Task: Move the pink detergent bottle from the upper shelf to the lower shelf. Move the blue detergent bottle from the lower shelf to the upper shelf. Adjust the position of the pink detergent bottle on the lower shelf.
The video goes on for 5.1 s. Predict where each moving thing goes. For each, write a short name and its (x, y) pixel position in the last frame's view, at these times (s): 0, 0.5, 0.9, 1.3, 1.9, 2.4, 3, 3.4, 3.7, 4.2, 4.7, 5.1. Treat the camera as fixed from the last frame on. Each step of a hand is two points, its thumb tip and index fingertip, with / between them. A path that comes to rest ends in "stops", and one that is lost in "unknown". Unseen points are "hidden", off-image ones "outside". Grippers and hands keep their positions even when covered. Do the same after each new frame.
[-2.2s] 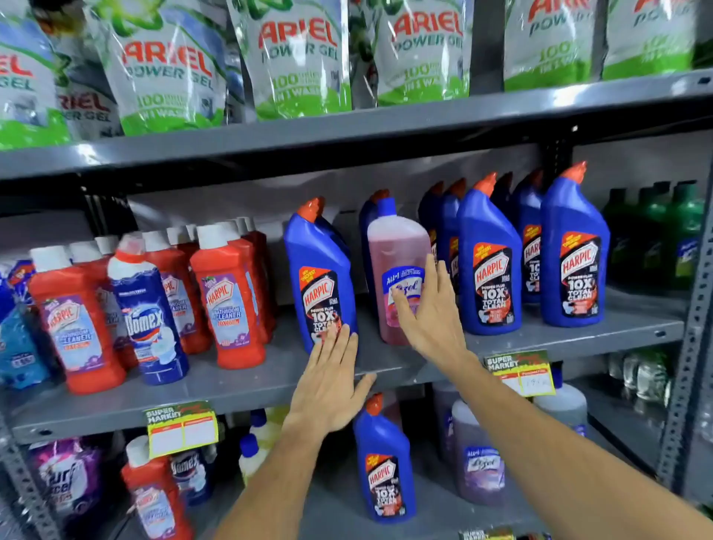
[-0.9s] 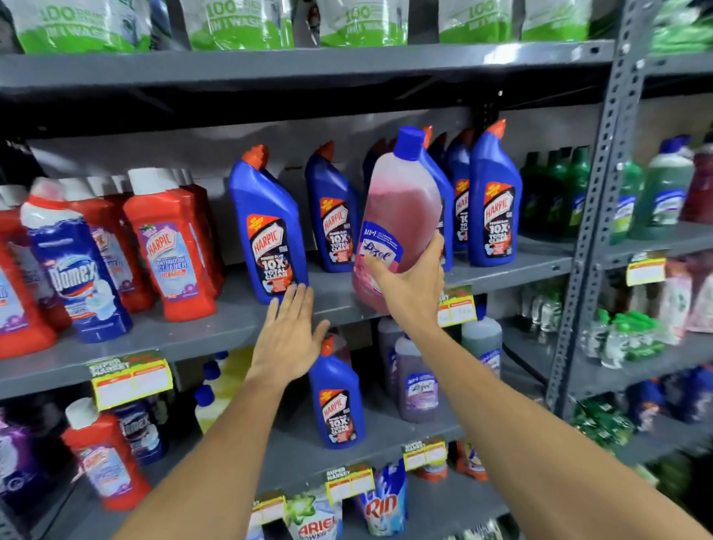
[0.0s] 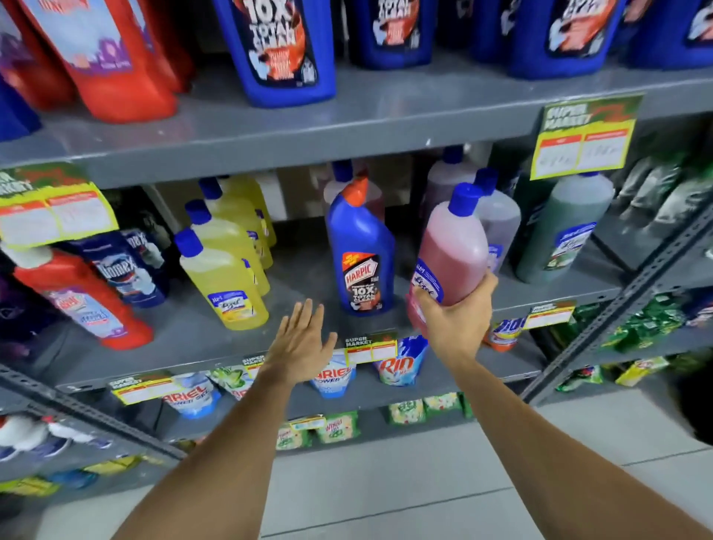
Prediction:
pink Lizol detergent bottle: (449, 263) (418, 230) (408, 224) (414, 237) stops
blue Harpic detergent bottle: (360, 252) (360, 252) (360, 252) (364, 249) (357, 248) (408, 260) outside outside outside outside outside (411, 75)
left hand: (334, 331)/(318, 300) (329, 326)/(315, 302) (327, 326)/(315, 302) (328, 327)/(315, 302) (328, 328)/(316, 303) (337, 314)/(322, 283) (337, 125)/(301, 55) (326, 127)/(307, 102) (328, 123)/(309, 91) (328, 125)/(309, 93) (329, 124)/(310, 93) (338, 184)/(320, 115)
right hand: (418, 288)/(467, 271) (406, 269)/(436, 255) (400, 278)/(426, 271) (354, 307)/(391, 272) (350, 298)/(383, 250) (387, 316)/(434, 272) (474, 21)/outside outside outside (413, 60)/outside (413, 52)/outside (421, 108)/outside

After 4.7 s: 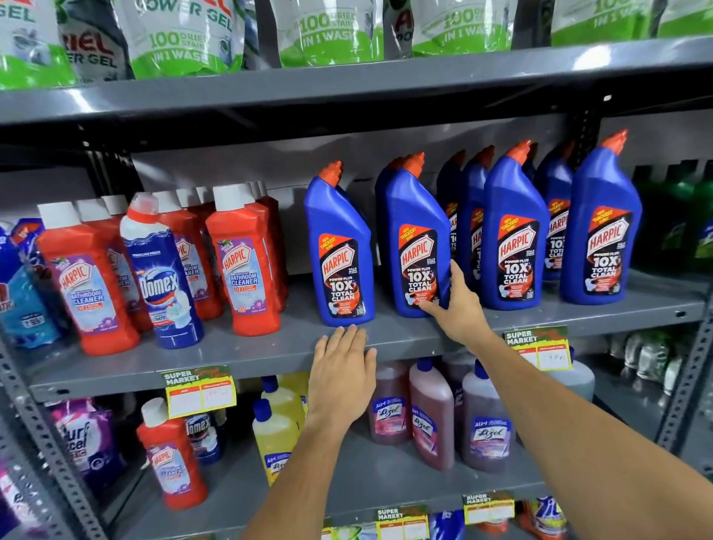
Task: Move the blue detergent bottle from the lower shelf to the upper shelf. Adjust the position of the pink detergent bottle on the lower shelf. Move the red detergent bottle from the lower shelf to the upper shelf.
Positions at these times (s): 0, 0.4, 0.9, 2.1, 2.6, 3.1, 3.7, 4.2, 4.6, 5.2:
pink Lizol detergent bottle: (432, 414) (432, 414) (432, 414) (398, 417) (398, 418) (390, 444) stops
blue Harpic detergent bottle: (418, 239) (449, 262) stops
left hand: (372, 347)/(361, 325) (377, 382)/(367, 342) (366, 497)/(349, 465) (362, 507)/(348, 475) (362, 509)/(348, 477) (332, 519)/(314, 483) (144, 526)/(119, 497) (151, 536)/(133, 506) (164, 532)/(149, 506) (165, 532)/(150, 506)
right hand: (419, 303)/(451, 260) (424, 339)/(456, 291) (429, 445)/(460, 408) (400, 464)/(406, 433) (401, 464)/(408, 432) (387, 487)/(404, 462) (197, 508)/(219, 472) (167, 494)/(196, 453) (162, 488)/(189, 449) (168, 496)/(188, 460)

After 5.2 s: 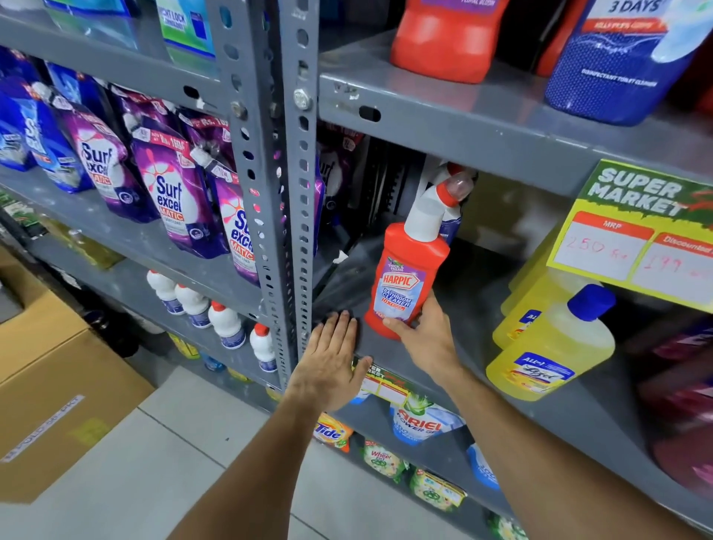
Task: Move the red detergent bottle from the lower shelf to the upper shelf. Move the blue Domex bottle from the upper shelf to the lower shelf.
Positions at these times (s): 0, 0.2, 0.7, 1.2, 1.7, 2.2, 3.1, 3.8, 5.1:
red Harpic bathroom cleaner bottle: (405, 272) (412, 271) (412, 273) (427, 286) (552, 283) hidden hidden hidden hidden
blue Domex bottle: (624, 53) (624, 53) (624, 53) (624, 53) (624, 53) (624, 53) (624, 53) (624, 53) outside
left hand: (368, 353)/(352, 313) (368, 353)/(351, 314) (368, 352)/(351, 313) (367, 352)/(347, 310) (375, 337)/(333, 256) (559, 90)/outside (544, 123)/(471, 70) (511, 120)/(470, 64) (447, 164)/(434, 29)
right hand: (381, 320)/(404, 289) (387, 323)/(409, 294) (390, 321)/(410, 291) (400, 341)/(422, 305) (477, 384)/(503, 291) outside outside unknown

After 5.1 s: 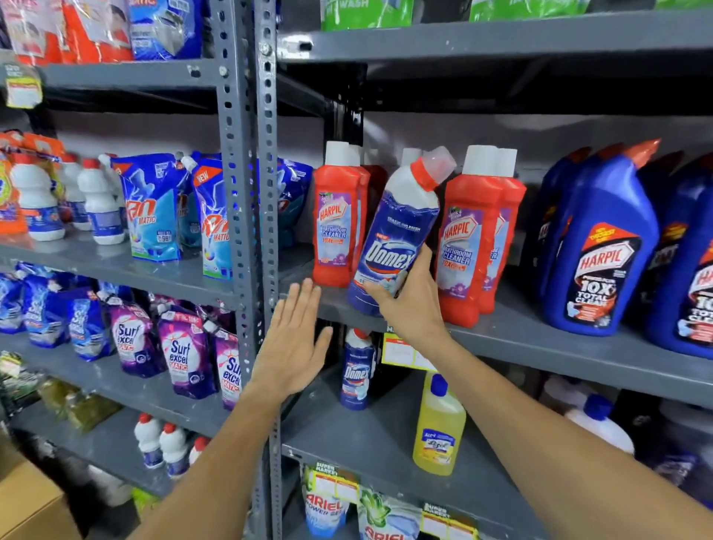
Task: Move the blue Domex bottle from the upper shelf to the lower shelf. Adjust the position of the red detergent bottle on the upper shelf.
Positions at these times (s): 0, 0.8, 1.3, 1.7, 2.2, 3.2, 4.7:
red Harpic bathroom cleaner bottle: (467, 239) (467, 239) (467, 239) (467, 239) (467, 239) (478, 229) (405, 225)
blue Domex bottle: (398, 235) (363, 395) (348, 385) (343, 381) (344, 387) stops
left hand: (328, 326)/(316, 285) (318, 450)/(306, 419) (318, 450)/(305, 425) (318, 451)/(306, 426) (321, 450)/(308, 421) (356, 300)/(337, 267) (350, 306)/(338, 282)
right hand: (364, 286)/(402, 246) (354, 433)/(374, 400) (339, 418)/(360, 392) (336, 414)/(358, 390) (347, 418)/(371, 386) (444, 265)/(497, 225) (392, 283)/(422, 252)

